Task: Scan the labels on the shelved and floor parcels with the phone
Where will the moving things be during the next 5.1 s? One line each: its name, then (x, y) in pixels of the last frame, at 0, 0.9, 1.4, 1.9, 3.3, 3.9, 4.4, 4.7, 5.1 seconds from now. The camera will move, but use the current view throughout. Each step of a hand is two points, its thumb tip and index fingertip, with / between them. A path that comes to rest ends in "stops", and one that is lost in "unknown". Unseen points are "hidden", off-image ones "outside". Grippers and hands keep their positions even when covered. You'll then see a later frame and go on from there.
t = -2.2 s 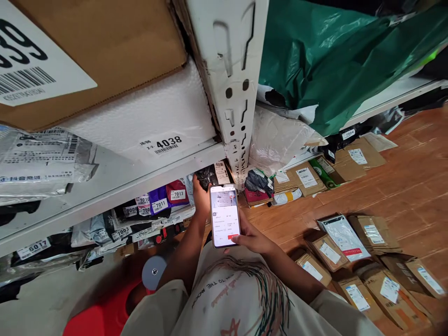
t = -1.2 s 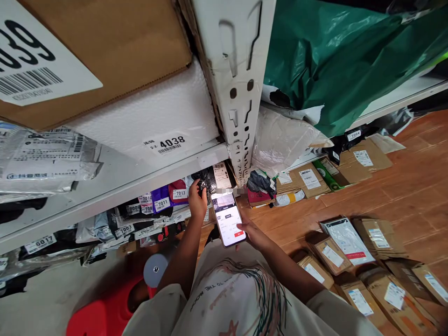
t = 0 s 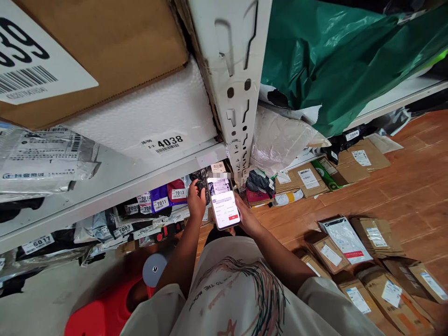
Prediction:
smartphone: (223, 201) (225, 206) (224, 207) (224, 207) (242, 216) stops
right hand: (233, 200)/(225, 194) (229, 230)/(227, 199) (225, 232)/(226, 202) (227, 232)/(227, 198) (244, 239)/(245, 208) (243, 238)/(242, 208) (242, 242)/(240, 211) (243, 239)/(241, 211) (246, 225)/(241, 213)

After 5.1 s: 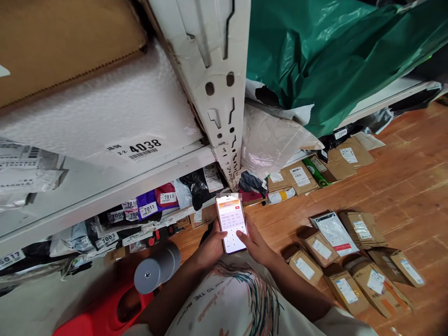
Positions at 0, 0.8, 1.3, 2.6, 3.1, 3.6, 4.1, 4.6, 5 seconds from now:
left hand: (228, 232)/(228, 211) (229, 241)/(223, 213) (227, 244)/(223, 212) stops
right hand: (238, 231)/(233, 218) (238, 228)/(232, 217) (239, 227)/(233, 216) (234, 228)/(234, 217) (247, 212)/(241, 223) (244, 219)/(236, 221) stops

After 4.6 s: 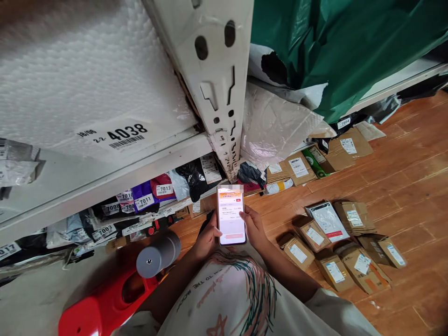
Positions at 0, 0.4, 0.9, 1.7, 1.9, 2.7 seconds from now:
right hand: (240, 212)/(232, 214) (239, 211)/(232, 213) (239, 211)/(231, 211) (243, 213)/(240, 203) (241, 215)/(235, 212) (231, 208)/(235, 198)

